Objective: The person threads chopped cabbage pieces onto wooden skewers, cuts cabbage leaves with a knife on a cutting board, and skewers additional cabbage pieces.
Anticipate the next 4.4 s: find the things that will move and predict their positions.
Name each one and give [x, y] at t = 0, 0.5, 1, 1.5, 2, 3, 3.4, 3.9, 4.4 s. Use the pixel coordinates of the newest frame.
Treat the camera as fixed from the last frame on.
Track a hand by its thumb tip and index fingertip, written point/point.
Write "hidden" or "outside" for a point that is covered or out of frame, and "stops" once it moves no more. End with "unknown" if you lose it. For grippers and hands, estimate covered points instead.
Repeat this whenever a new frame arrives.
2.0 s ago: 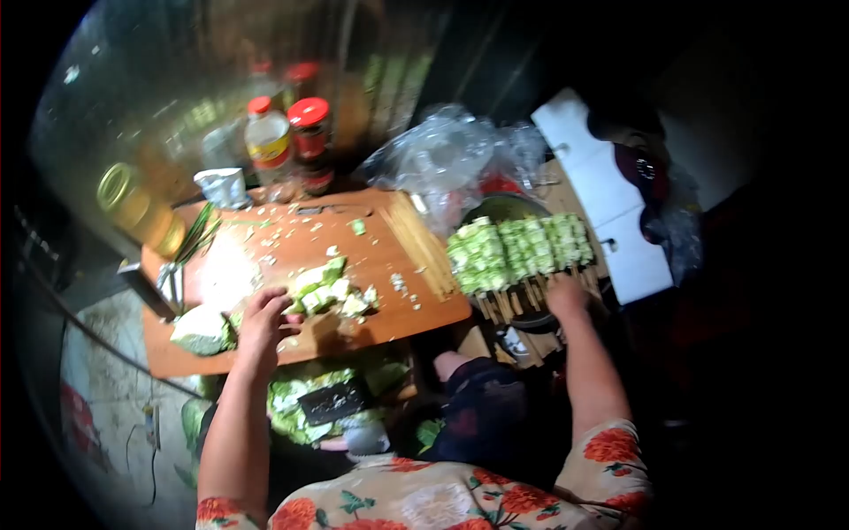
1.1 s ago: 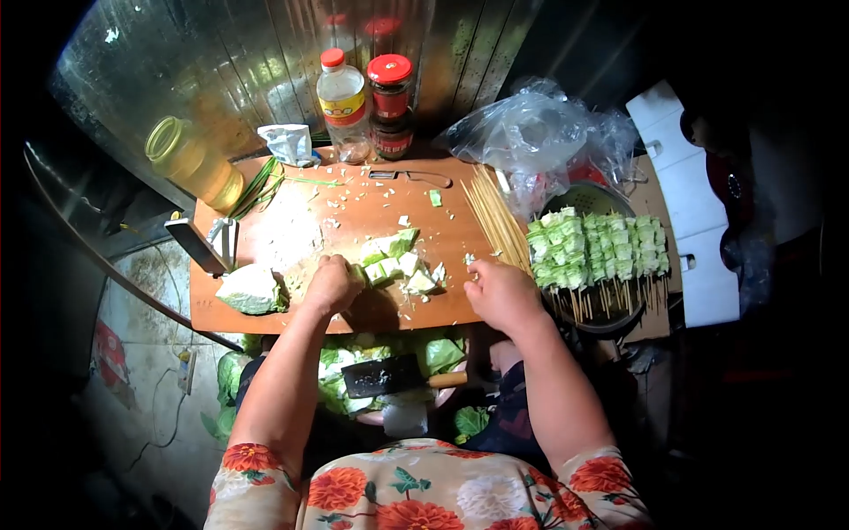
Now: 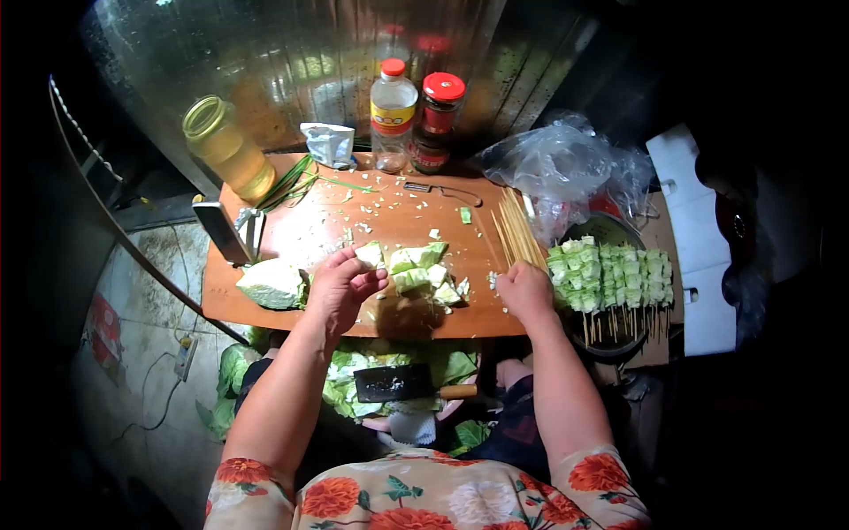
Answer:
wooden skewer: [488, 245] [390, 290] [391, 293] [412, 278] [416, 278] [433, 254] [400, 290] stops
cabbage piece: [369, 256] [347, 242] [354, 242] [415, 287] [423, 288] [447, 279] [416, 306] [413, 312] [411, 316]
cabbage piece: hidden hidden hidden hidden hidden [403, 285] [368, 256] [352, 244] [365, 239]
left hand: [365, 262]/[362, 248] [344, 252]/[339, 234] [357, 257]/[351, 232] [416, 298]/[413, 272] [419, 302]/[419, 279] [403, 291]/[390, 283] [358, 251]/[360, 255] [341, 243]/[343, 244] [360, 249]/[359, 232]
right hand: [505, 282]/[510, 282] [431, 331]/[432, 326] [423, 339]/[420, 331] [427, 316]/[422, 316] [436, 307]/[432, 315] [460, 304]/[455, 314] [435, 329]/[435, 335] [433, 338]/[435, 341] [425, 342]/[426, 345]

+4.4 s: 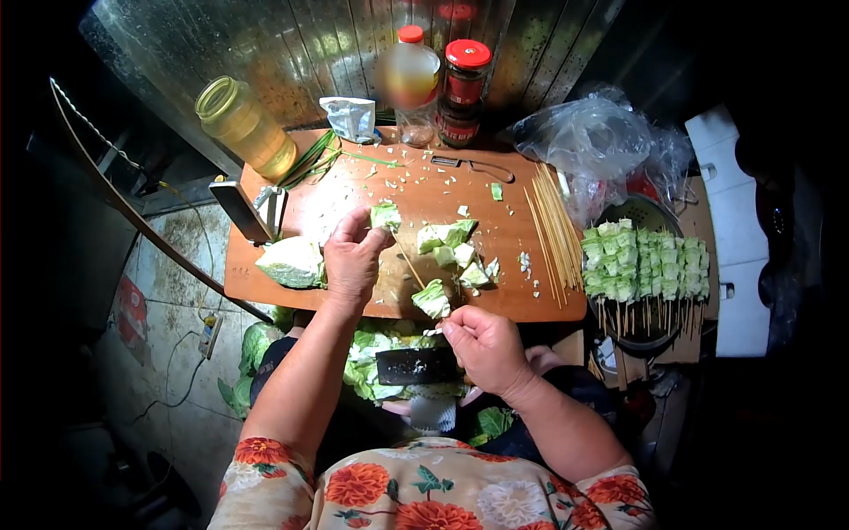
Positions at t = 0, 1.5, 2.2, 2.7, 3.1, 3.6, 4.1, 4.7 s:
wooden skewer: [415, 273] [481, 248] [424, 265] [419, 268] [442, 259] [475, 238] [485, 240] [424, 266]
cabbage piece: [431, 299] [491, 268] [442, 287] [436, 290] [454, 285] [486, 262] [497, 266] [443, 289]
cabbage piece: [385, 216] [481, 244] [427, 264] [421, 267] [445, 264] [477, 241] [489, 245] [428, 270]
cabbage piece: hidden [427, 236] [387, 211] [393, 215] [434, 247] [470, 220] [481, 224] [418, 254]
cabbage piece: hidden hidden hidden hidden hidden [446, 258] [445, 252] [390, 214]
left hand: [379, 226]/[378, 208] [422, 242]/[415, 242] [384, 220]/[380, 210] [389, 226]/[389, 210] [417, 252]/[427, 232] [421, 241]/[420, 237] [450, 264]/[436, 253] [384, 219]/[378, 208]
right hand: [445, 328]/[446, 331] [503, 294]/[493, 302] [454, 310]/[452, 319] [447, 312]/[446, 324] [461, 308]/[461, 317] [499, 286]/[487, 290] [511, 291]/[500, 300] [459, 315]/[454, 326]

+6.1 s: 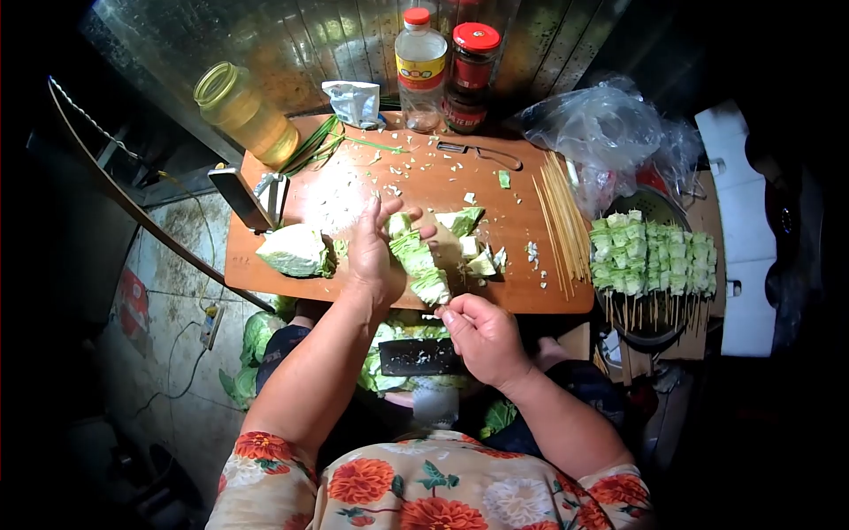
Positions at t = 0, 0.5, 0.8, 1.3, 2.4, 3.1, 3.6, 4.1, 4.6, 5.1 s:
wooden skewer: [417, 261] [419, 273] [430, 276] [513, 221] [506, 230] [415, 261] [419, 261] [426, 263] [408, 262] [400, 272]
cabbage piece: [430, 286] [431, 300] [438, 301] [523, 253] [517, 261] [440, 294] [442, 296] [447, 296] [429, 295] [416, 303]
cabbage piece: [419, 265] [422, 277] [432, 280] [517, 228] [511, 238] [425, 271] [428, 272] [434, 273] [416, 273] [405, 278]
cabbage piece: [409, 246] [415, 260] [426, 264] [513, 209] [505, 217] [412, 254] [416, 254] [421, 252] [403, 254] [397, 261]
cabbage piece: [399, 225] [407, 241] [420, 247] [510, 188] [501, 192] [396, 234] [403, 232] [408, 231] [390, 235] [385, 242]
cabbage piece: [480, 265] [480, 265] [480, 265] hidden [482, 275] [368, 194] [377, 193] [396, 209] [374, 217] [373, 227]
left hand: [373, 199]/[396, 201] [394, 226]/[408, 235] [405, 234]/[417, 244] [473, 254]/[473, 239] [476, 291]/[471, 261] [366, 205]/[356, 189] [377, 207]/[366, 193] [381, 219]/[382, 206] [363, 205]/[381, 197] [361, 208]/[383, 214]
right hand: [444, 316]/[445, 318] [442, 323]/[441, 325] [446, 321]/[446, 325] [530, 277]/[514, 288] [526, 284]/[511, 295] [459, 317]/[450, 332] [458, 317]/[448, 332] [464, 317]/[452, 333] [444, 316]/[437, 321] [426, 328]/[428, 333]

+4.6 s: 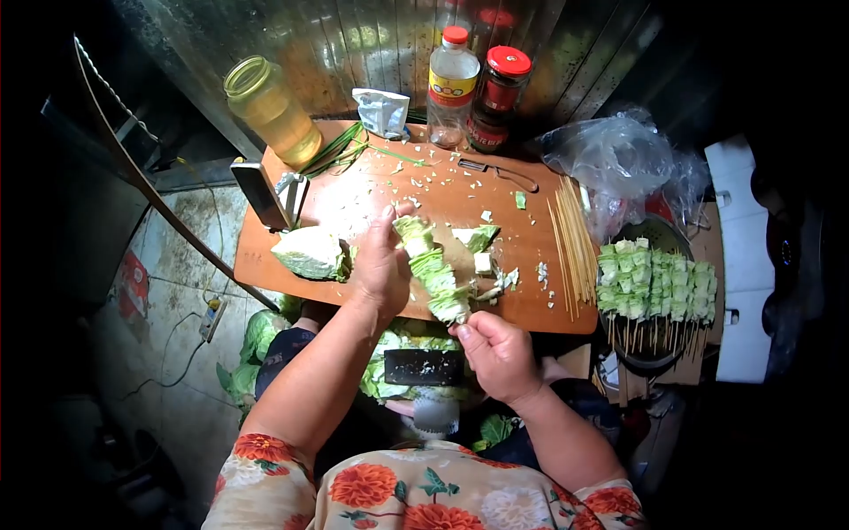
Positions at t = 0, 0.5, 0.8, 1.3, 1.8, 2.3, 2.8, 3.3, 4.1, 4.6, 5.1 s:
wooden skewer: [431, 273] [422, 282] [424, 286] [429, 279] [652, 227] [480, 273] [445, 268] [669, 273] [674, 289] stops
cabbage piece: [448, 306] [434, 313] [435, 316] [438, 306] [650, 255] [492, 299] [456, 294] [669, 292] hidden hidden hidden
cabbage piece: [438, 284] [426, 288] [426, 292] [431, 283] [654, 232] [482, 279] [448, 274] [670, 274] hidden hidden hidden
cabbage piece: [427, 265] [419, 271] [420, 274] [425, 267] [656, 213] [477, 261] [441, 255] [671, 260] hidden hidden hidden
cabbage piece: [418, 245] [411, 252] [415, 256] [419, 251] [656, 192] [663, 214] [669, 231] [672, 246] hidden hidden hidden
cabbage piece: [407, 227] [404, 236] [412, 242] [435, 240] [670, 180] [456, 230] [425, 223] [676, 232] hidden hidden hidden
left hand: [392, 214]/[408, 207] [388, 217]/[408, 225] [398, 223]/[415, 234] [391, 213]/[422, 225] [415, 225]/[426, 229] [456, 235]/[468, 241] [426, 231]/[431, 238] [453, 251]/[456, 246] [465, 267]/[466, 257] [462, 265]/[460, 255] [484, 272]/[483, 257]
right hand: [463, 327]/[454, 332] [442, 337]/[444, 343] [441, 340]/[443, 345] [449, 325]/[445, 331] [650, 274]/[637, 272] [503, 332]/[509, 336] [470, 327]/[472, 328] [662, 310]/[656, 307] [669, 318]/[666, 321] [671, 326]/[675, 336] [582, 309]/[586, 306]

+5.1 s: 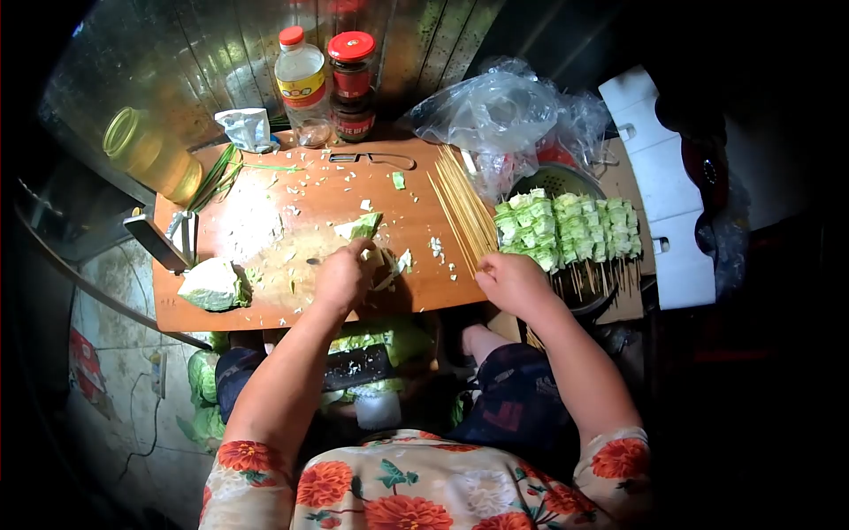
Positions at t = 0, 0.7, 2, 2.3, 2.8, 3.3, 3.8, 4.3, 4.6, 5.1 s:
wooden skewer: hidden [451, 221] [284, 274] [297, 274] [319, 244] [380, 211] [393, 212] [318, 255] [297, 264] [312, 260]
pale cabbage chunk: [370, 256] [369, 261] [245, 226] [267, 231] [331, 258] [397, 249] [412, 249] [352, 286] [336, 294] [335, 286]
cabbage piece: [361, 227] [361, 227] [361, 227] [361, 227] [361, 227] [361, 227] [362, 227] [282, 206] [259, 211] [298, 235]
left hand: [371, 263]/[369, 248] [383, 275]/[369, 262] [247, 237]/[236, 216] [264, 244]/[257, 218] [327, 269]/[318, 252] [328, 229]/[327, 218] [357, 244]/[349, 236] [275, 215]/[277, 203] [253, 223]/[252, 205] [284, 245]/[291, 226]
right hand: [481, 276]/[487, 271] [469, 264]/[478, 261] [327, 322]/[329, 315] [330, 313]/[331, 312] [350, 298]/[352, 303] [407, 269]/[405, 280] [425, 271]/[421, 278] [366, 306]/[367, 312] [352, 315]/[354, 319] [348, 310]/[352, 310]

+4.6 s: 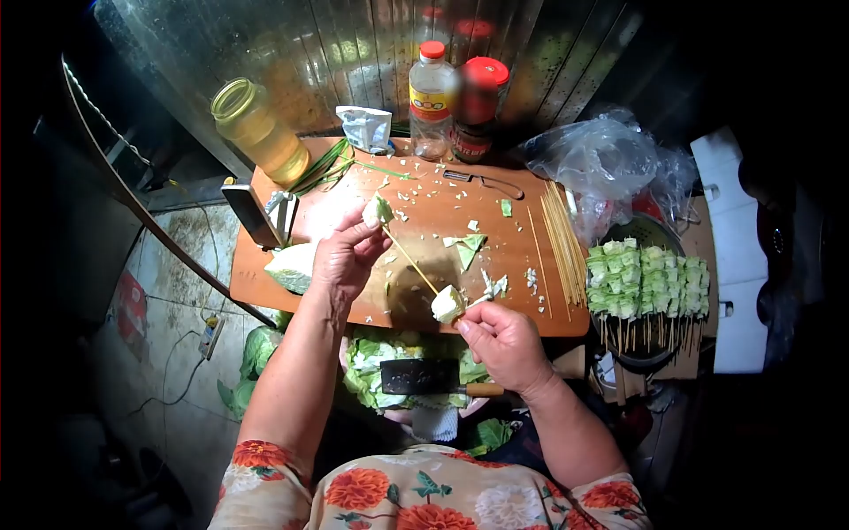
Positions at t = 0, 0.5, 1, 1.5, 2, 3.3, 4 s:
wooden skewer: [417, 269] [431, 269] [484, 232] [532, 234] [527, 239] [463, 261] [423, 268]
pale cabbage chunk: [447, 305] [447, 296] [497, 271] [543, 273] [535, 280] [487, 301] [447, 303]
cabbage piece: [378, 211] [420, 242] [490, 245] [538, 247] [533, 252] [476, 276] [433, 279]
thin cabbage leaf piece: [467, 248] [467, 248] [472, 245] [476, 244] [465, 257] [428, 211] [390, 220]
left hand: [372, 221]/[371, 203] [407, 249]/[414, 232] [430, 232]/[432, 218] [474, 243]/[471, 233] [468, 259]/[461, 252] [426, 218]/[423, 213] [390, 229]/[385, 219]
right hand: [461, 326]/[460, 331] [457, 321]/[459, 322] [504, 294]/[497, 303] [549, 295]/[541, 302] [544, 303]/[538, 311] [497, 322]/[494, 327] [458, 324]/[458, 333]

